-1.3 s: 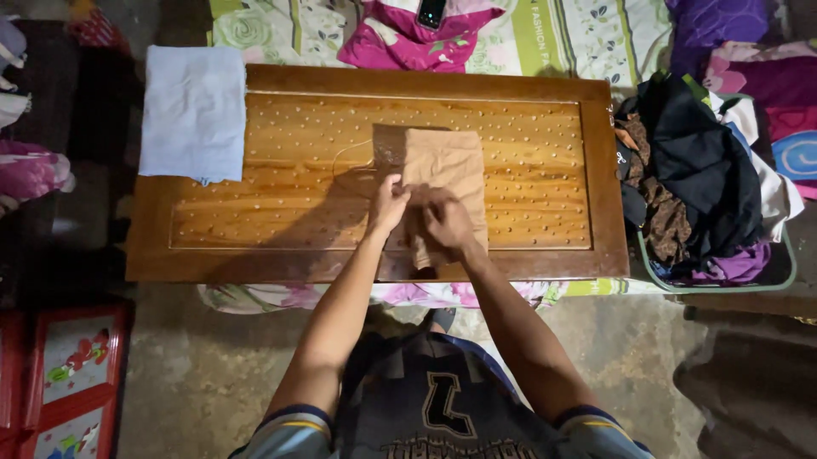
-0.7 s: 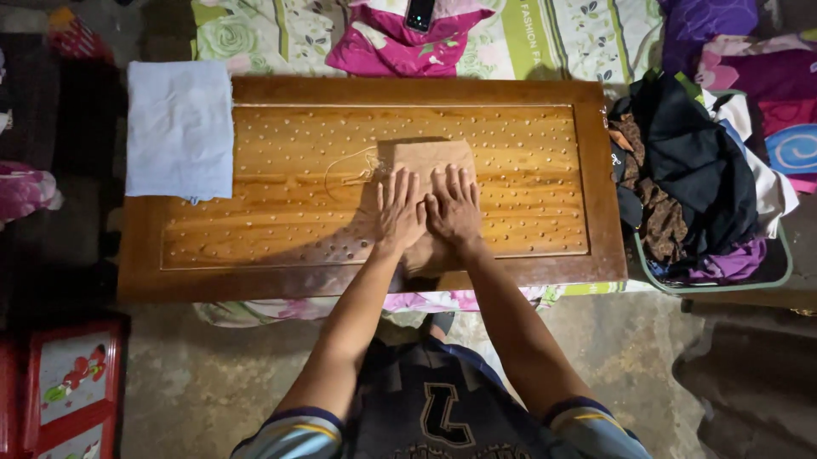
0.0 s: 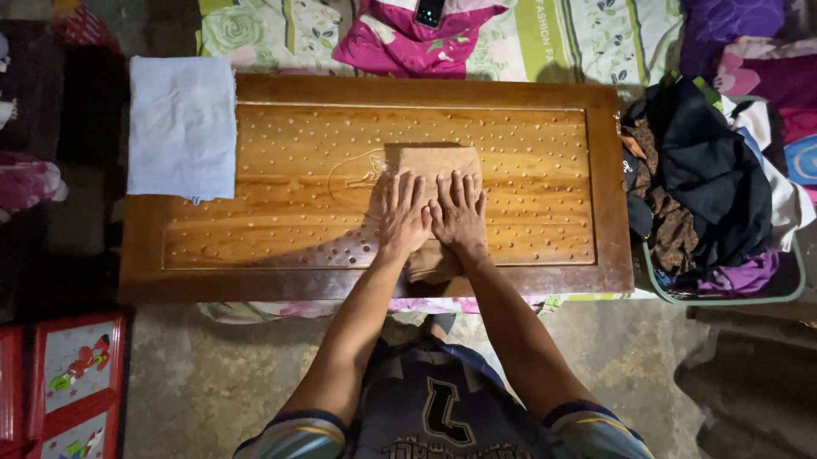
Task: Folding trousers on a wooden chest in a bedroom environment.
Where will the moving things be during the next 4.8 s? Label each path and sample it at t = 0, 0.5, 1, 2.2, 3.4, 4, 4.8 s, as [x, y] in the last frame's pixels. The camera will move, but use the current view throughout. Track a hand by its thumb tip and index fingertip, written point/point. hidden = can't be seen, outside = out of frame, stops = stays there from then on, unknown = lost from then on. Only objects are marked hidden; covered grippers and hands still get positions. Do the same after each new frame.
folded tan trousers: [439, 213] [439, 213] [437, 218] [351, 230] [227, 144] [141, 113] [141, 113]
left hand: [427, 209]/[420, 178] [412, 205]/[379, 178] [409, 213]/[404, 225] [328, 216]/[323, 212] [231, 139]/[226, 140] [215, 128]/[188, 94] [237, 132]/[223, 100]
right hand: [432, 206]/[441, 175] [410, 253]/[418, 215] [416, 244]/[420, 215] [400, 228]/[388, 218] [296, 138]/[306, 125] [254, 121]/[260, 83] [238, 133]/[236, 101]

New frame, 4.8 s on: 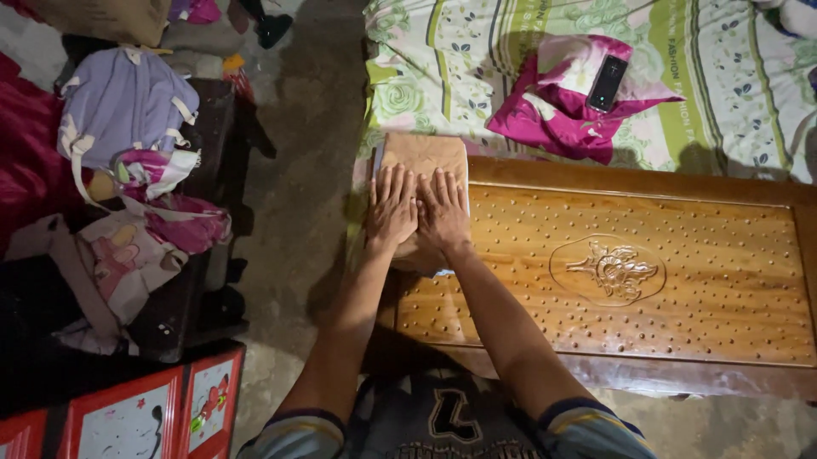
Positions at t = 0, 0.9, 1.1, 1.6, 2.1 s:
left hand: [414, 200]/[408, 171] [416, 197]/[414, 174] [422, 187]/[414, 156] [422, 188]/[406, 159] [426, 222]/[412, 193]
right hand: [418, 202]/[422, 173] [421, 193]/[430, 165] [431, 191]/[441, 163] [434, 192]/[445, 166] [437, 224]/[452, 193]

